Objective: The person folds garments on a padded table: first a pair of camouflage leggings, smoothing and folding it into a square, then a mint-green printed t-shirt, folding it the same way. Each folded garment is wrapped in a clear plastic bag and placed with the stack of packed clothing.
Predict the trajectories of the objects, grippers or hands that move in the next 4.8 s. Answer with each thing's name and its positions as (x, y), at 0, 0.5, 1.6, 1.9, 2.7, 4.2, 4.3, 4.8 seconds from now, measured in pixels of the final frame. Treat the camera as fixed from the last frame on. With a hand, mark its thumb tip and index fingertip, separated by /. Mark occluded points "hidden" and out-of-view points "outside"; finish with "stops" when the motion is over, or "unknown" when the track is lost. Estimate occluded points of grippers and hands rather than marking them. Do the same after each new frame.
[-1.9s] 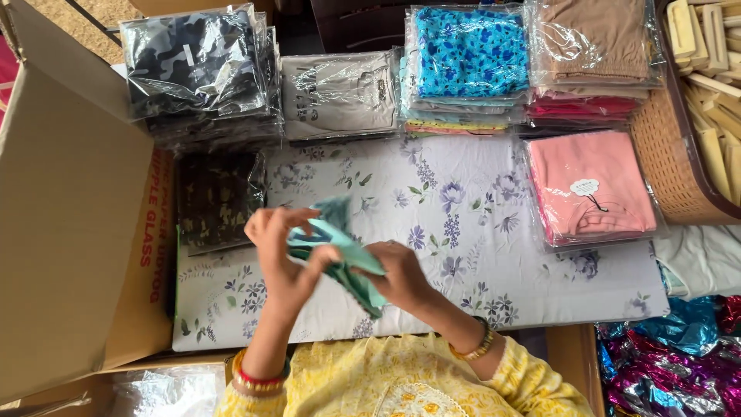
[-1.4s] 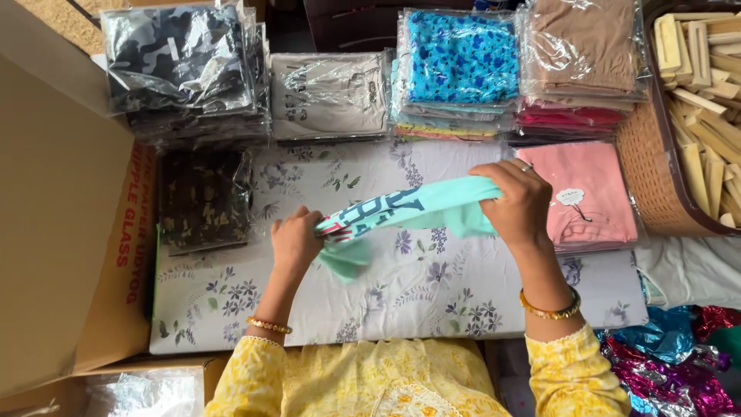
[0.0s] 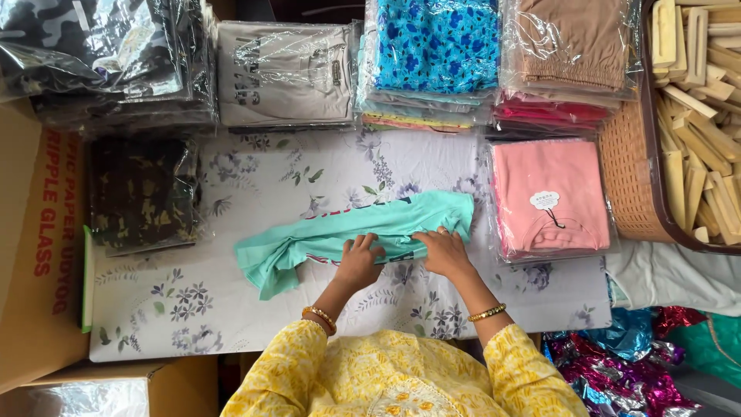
mint-green printed t-shirt: (357, 235) (355, 236) (406, 325) (365, 252) (360, 230) (349, 224) (352, 232) (351, 217)
left hand: (382, 267)/(382, 255) (384, 248)/(388, 230) (199, 322)/(203, 300) (236, 193)/(228, 174) (250, 294)/(223, 280) (217, 297)/(217, 276) (227, 315)/(227, 293) (228, 266)/(226, 255)
right hand: (431, 256)/(415, 238) (411, 237)/(413, 232) (586, 305)/(589, 252) (485, 163)/(484, 152) (465, 280)/(476, 258) (469, 275)/(469, 263) (470, 294)/(471, 285) (482, 254)/(480, 248)

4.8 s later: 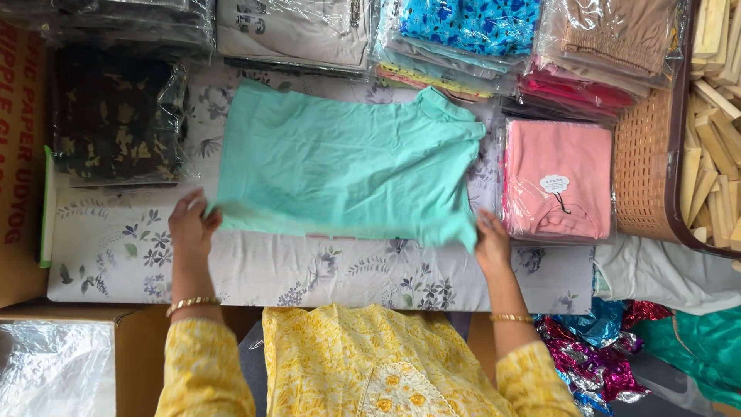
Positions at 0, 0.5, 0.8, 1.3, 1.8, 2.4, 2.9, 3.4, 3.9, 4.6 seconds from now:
mint-green printed t-shirt: (347, 166) (349, 169) (355, 165) (357, 221) (366, 82) (336, 185) (334, 193) (345, 194) (336, 187) (344, 202)
left hand: (207, 203)/(205, 191) (237, 220)/(199, 210) (224, 212)/(210, 194) (105, 143)/(99, 113) (132, 45)/(139, 29) (200, 234)/(207, 227) (335, 223)/(340, 204) (223, 218)/(198, 198) (259, 124)/(257, 98) (221, 156)/(232, 134)
right hand: (477, 221)/(474, 215) (463, 244)/(462, 226) (484, 217)/(484, 212) (573, 158)/(589, 146) (552, 86)/(563, 71) (458, 257)/(455, 250) (406, 206)/(403, 189) (445, 200)/(456, 181) (429, 150)/(431, 139) (448, 171)/(453, 155)

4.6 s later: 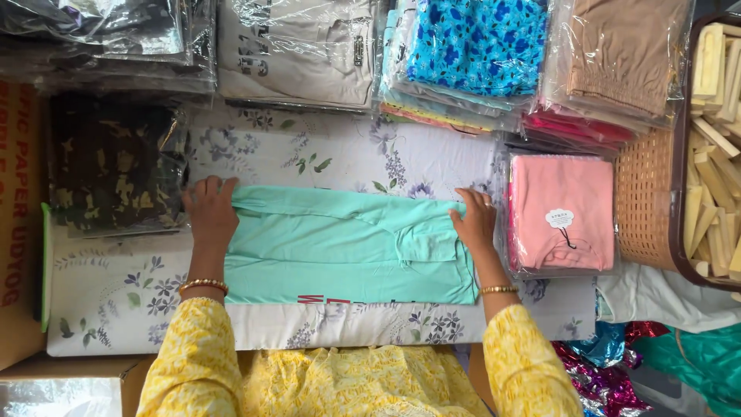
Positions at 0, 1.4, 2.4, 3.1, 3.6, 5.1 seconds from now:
mint-green printed t-shirt: (351, 246) (354, 219) (347, 214) (350, 227) (354, 225) (348, 220)
left hand: (222, 204)/(233, 180) (225, 172)/(226, 165) (223, 180)/(224, 174) (228, 225)/(237, 210) (221, 188)/(227, 176) (291, 194)/(273, 164)
right hand: (455, 209)/(459, 194) (463, 201)/(468, 192) (467, 199)/(472, 201) (472, 251)/(479, 238) (470, 180)/(472, 171) (440, 195)/(455, 169)

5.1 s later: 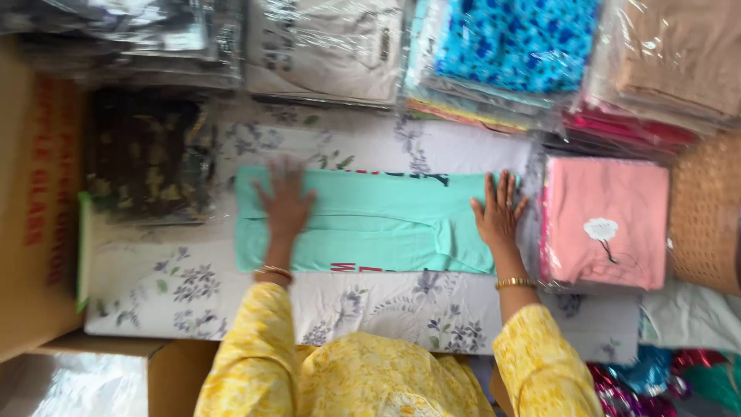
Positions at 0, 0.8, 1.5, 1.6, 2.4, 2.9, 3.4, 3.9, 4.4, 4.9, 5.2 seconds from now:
mint-green printed t-shirt: (370, 220) (369, 217) (373, 216) (373, 217) (391, 216) (394, 218) (389, 222) (421, 227) (429, 221) (453, 228) (454, 225)
left hand: (315, 190)/(299, 160) (250, 210)/(223, 200) (237, 204)/(224, 209) (240, 207)/(227, 205) (307, 237)/(293, 203) (307, 208)/(288, 179) (287, 229)/(264, 207) (393, 231)/(394, 214) (412, 188)/(410, 190) (491, 193)/(501, 187) (498, 196)/(516, 170)
right hand: (468, 200)/(486, 174) (440, 234)/(456, 206) (438, 233)/(454, 205) (438, 233)/(454, 205) (438, 232)/(454, 205) (438, 232)/(454, 207) (439, 238)/(455, 213) (399, 240)/(400, 226) (401, 261)/(413, 239) (497, 267)/(509, 257) (493, 270)/(519, 261)

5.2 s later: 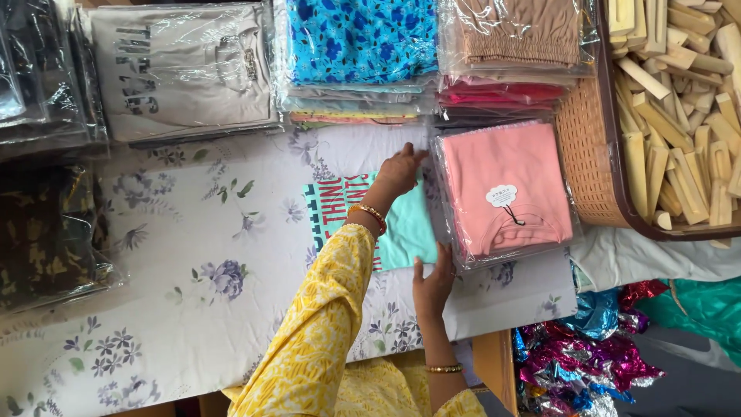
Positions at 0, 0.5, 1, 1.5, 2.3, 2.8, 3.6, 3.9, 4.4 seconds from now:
mint-green printed t-shirt: (376, 222) (369, 205) (327, 244) (327, 249) (331, 250) (336, 245) (331, 247) stops
left hand: (415, 183)/(424, 154) (349, 163)/(352, 144) (275, 303)/(285, 295) (279, 204)/(277, 194) (291, 200)/(277, 182) (285, 275)/(277, 251) (313, 257)/(314, 235) (299, 218)/(285, 192) (319, 217)/(304, 185)
right hand: (420, 257)/(441, 241) (425, 227)/(436, 211) (380, 296)/(370, 291) (379, 206)/(386, 195) (370, 197)/(373, 183) (382, 270)/(392, 244) (345, 258)/(342, 236) (355, 221)/(369, 192) (347, 219)/(355, 190)

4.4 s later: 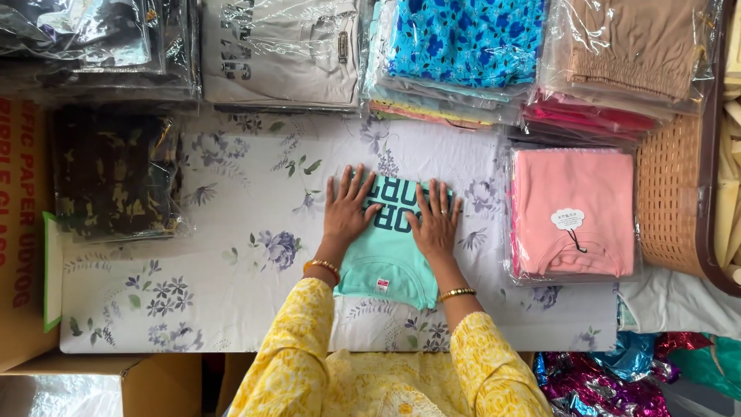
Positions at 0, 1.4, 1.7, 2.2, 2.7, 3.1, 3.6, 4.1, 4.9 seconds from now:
mint-green printed t-shirt: (387, 240) (383, 256) (375, 243) (354, 198) (357, 196) (355, 183) (360, 190) (357, 191) (364, 189)
left hand: (382, 206)/(372, 172) (342, 275)/(340, 250) (318, 243)/(324, 212) (315, 244)/(307, 229) (342, 242)/(329, 216) (367, 235)/(354, 203) (301, 270)/(299, 249) outside (168, 349)/(142, 348)
right hand: (406, 212)/(419, 185) (421, 286)/(419, 260) (432, 249)/(429, 221) (398, 236)/(400, 225) (381, 228)/(387, 218) (354, 222)/(367, 193) (375, 231)/(379, 197) (373, 235)/(384, 201) (378, 230)/(398, 202)

